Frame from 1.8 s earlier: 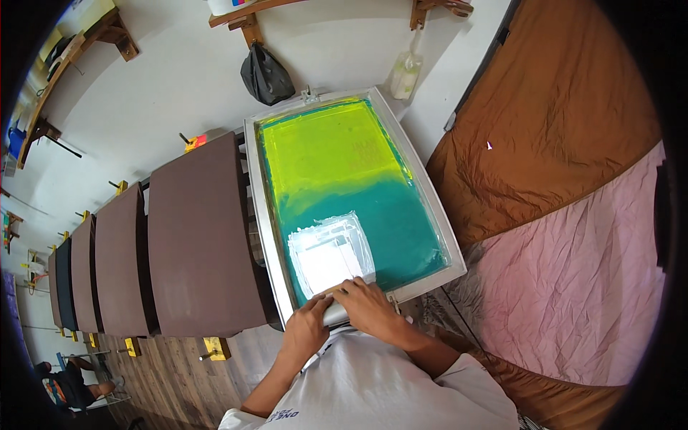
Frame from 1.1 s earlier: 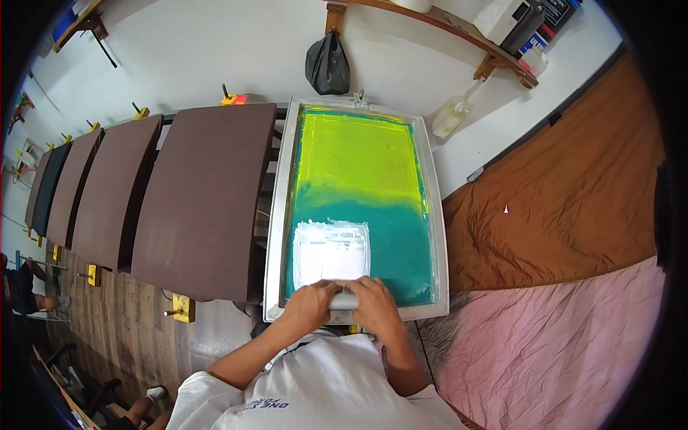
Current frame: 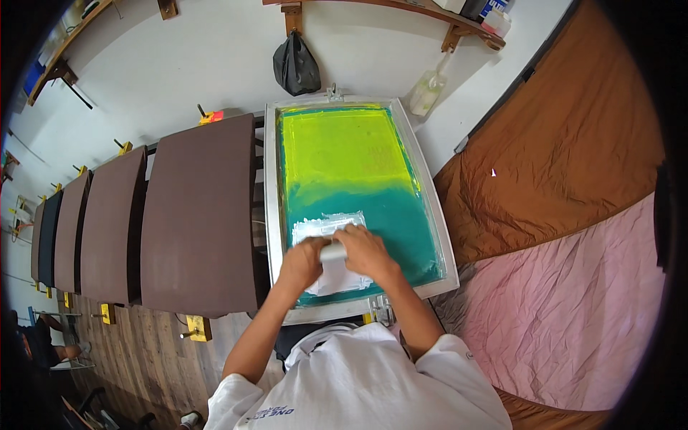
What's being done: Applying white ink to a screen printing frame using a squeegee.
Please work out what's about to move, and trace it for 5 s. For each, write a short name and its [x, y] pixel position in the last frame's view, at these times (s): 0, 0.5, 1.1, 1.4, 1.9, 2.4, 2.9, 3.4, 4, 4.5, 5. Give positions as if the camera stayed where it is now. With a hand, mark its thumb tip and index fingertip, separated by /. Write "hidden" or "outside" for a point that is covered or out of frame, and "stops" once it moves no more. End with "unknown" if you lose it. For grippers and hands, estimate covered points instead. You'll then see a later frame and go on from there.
metal-handled squeegee: [333, 250] [333, 262] [341, 290] [338, 268] [334, 236] [344, 286] [336, 270] [327, 255] [325, 254] [327, 293] [322, 244]
left hand: [315, 258]/[328, 243] [315, 269]/[329, 251] [323, 299]/[334, 285] [318, 280]/[334, 258] [315, 247]/[324, 237] [323, 296]/[334, 277] [318, 280]/[332, 262] [312, 262]/[326, 246] [312, 263]/[325, 244] [314, 307]/[328, 284] [308, 252]/[321, 235]
right hand: [349, 251]/[339, 239] [353, 264]/[339, 250] [359, 291]/[346, 283] [354, 271]/[342, 257] [348, 240]/[339, 231] [358, 290]/[346, 273] [355, 276]/[345, 262] [347, 254]/[339, 245] [346, 255]/[336, 243] [350, 295]/[339, 285] [343, 245]/[331, 234]

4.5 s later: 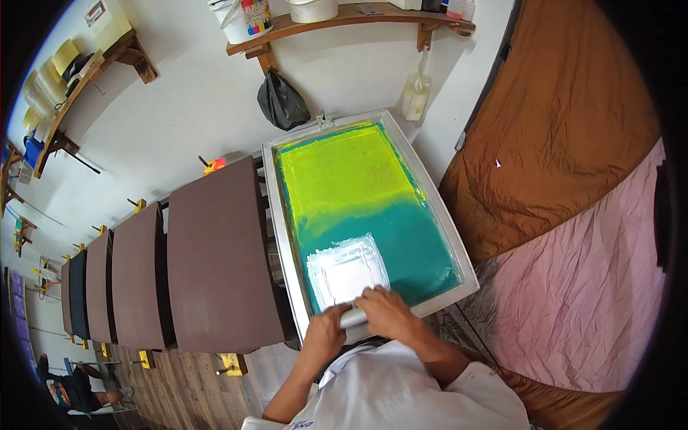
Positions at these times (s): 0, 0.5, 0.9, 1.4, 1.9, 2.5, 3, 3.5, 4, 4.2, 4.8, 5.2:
metal-handled squeegee: [351, 315] [339, 270] [353, 309] [360, 323] stops
left hand: [338, 330]/[348, 307] [326, 279]/[335, 261] [338, 323]/[347, 300] [351, 346]/[354, 318] [317, 416]/[314, 411] [324, 422]/[324, 418] [322, 427]/[324, 423] outside outside outside [296, 310]/[297, 317] [289, 307]/[300, 317]
right hand: [372, 314]/[360, 306] [358, 267]/[345, 259] [373, 312]/[360, 297] [377, 330]/[363, 311] [376, 333]/[364, 313] [412, 337]/[409, 298] [461, 271]/[471, 249] [453, 265]/[459, 256] [453, 263]/[459, 257] [453, 261]/[458, 257] [466, 246]/[462, 253] [471, 238]/[466, 253]

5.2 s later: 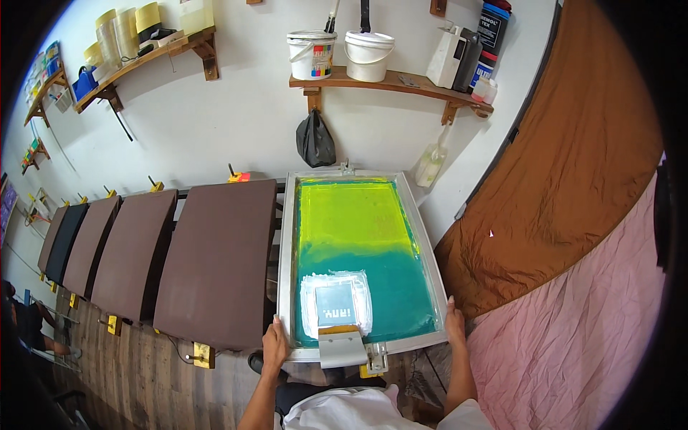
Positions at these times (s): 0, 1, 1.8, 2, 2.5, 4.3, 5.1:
metal-handled squeegee: [342, 347] [342, 347] [342, 347] [342, 347] [342, 347] [199, 297] [196, 304]
aluminum screen printing frame with green and yellow mesh: [357, 254] [274, 263] [213, 252] [220, 253] [224, 255] [216, 256] [216, 256]
left hand: [275, 318]/[281, 333] [181, 328]/[197, 345] [140, 298]/[149, 315] [147, 300]/[154, 315] [153, 304]/[161, 319] [178, 299]/[188, 294] [179, 307]/[188, 296]
right hand: [453, 296]/[445, 311] [398, 336]/[390, 346] [305, 307]/[310, 313] [311, 309]/[314, 317] [310, 316]/[315, 323] [199, 306]/[198, 300] [200, 308]/[196, 297]

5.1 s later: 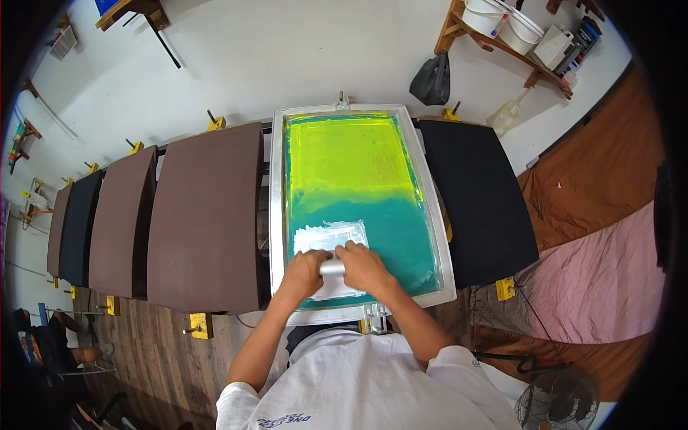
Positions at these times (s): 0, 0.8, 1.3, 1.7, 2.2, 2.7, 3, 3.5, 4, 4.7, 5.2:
metal-handled squeegee: [332, 266] [311, 265] [334, 275] [349, 257] [343, 276] [339, 303] [335, 261] [343, 303] [327, 261] [349, 251] [352, 301]
left hand: [317, 275]/[328, 258] [296, 274]/[309, 259] [318, 287]/[326, 274] [331, 266]/[341, 253] [324, 288]/[336, 276] [324, 318]/[335, 296] [320, 272]/[332, 255] [328, 314]/[340, 294] [308, 271]/[320, 254] [332, 259]/[344, 247] [333, 313]/[346, 296]
right hand: [350, 269]/[341, 257] [331, 270]/[324, 259] [354, 279]/[343, 271] [366, 260]/[357, 250] [362, 283]/[353, 275] [360, 311]/[347, 294] [355, 264]/[346, 254] [363, 309]/[352, 292] [347, 265]/[336, 252] [368, 258]/[357, 245] [369, 305]/[359, 289]

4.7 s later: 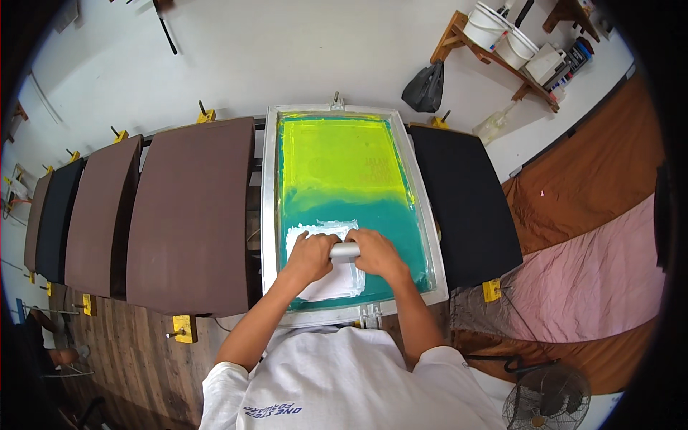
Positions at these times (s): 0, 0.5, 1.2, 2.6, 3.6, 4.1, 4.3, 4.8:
metal-handled squeegee: [344, 250] [349, 302] [336, 302] [332, 307] [330, 259] [331, 299] [332, 307] [327, 300]
left hand: [324, 259]/[336, 247] [326, 315]/[339, 297] [315, 315]/[330, 291] [313, 321]/[327, 294] [309, 272]/[326, 254] [310, 310]/[326, 286] [313, 317]/[328, 293] [310, 318]/[323, 291]
right hand: [361, 258]/[349, 245] [363, 306]/[352, 290] [355, 306]/[338, 290] [352, 312]/[338, 294] [347, 264]/[336, 253] [352, 303]/[337, 285] [350, 306]/[338, 295] [345, 306]/[331, 292]

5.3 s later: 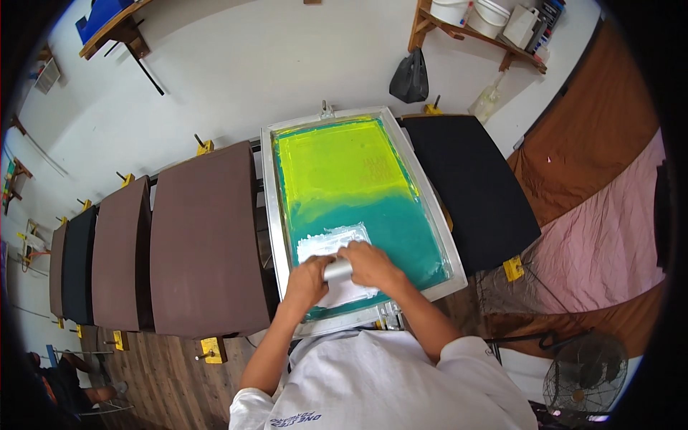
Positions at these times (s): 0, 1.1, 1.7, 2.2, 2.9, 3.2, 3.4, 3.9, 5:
metal-handled squeegee: [338, 270] [357, 304] [349, 300] [342, 271] [342, 258] [354, 303] [349, 283] [349, 304] [344, 274]
left hand: [321, 282]/[332, 261] [338, 317]/[348, 297] [332, 314]/[341, 293] [324, 284]/[333, 265] [326, 270]/[334, 253] [334, 317]/[342, 296] [329, 297]/[341, 280] [331, 314]/[341, 293] [326, 286]/[335, 268]
right hand: [356, 269]/[343, 258] [376, 306]/[357, 291] [368, 303]/[352, 289] [358, 272]/[344, 261] [361, 261]/[346, 250] [371, 306]/[356, 291] [367, 285]/[353, 275] [370, 302]/[354, 288] [364, 276]/[346, 264]

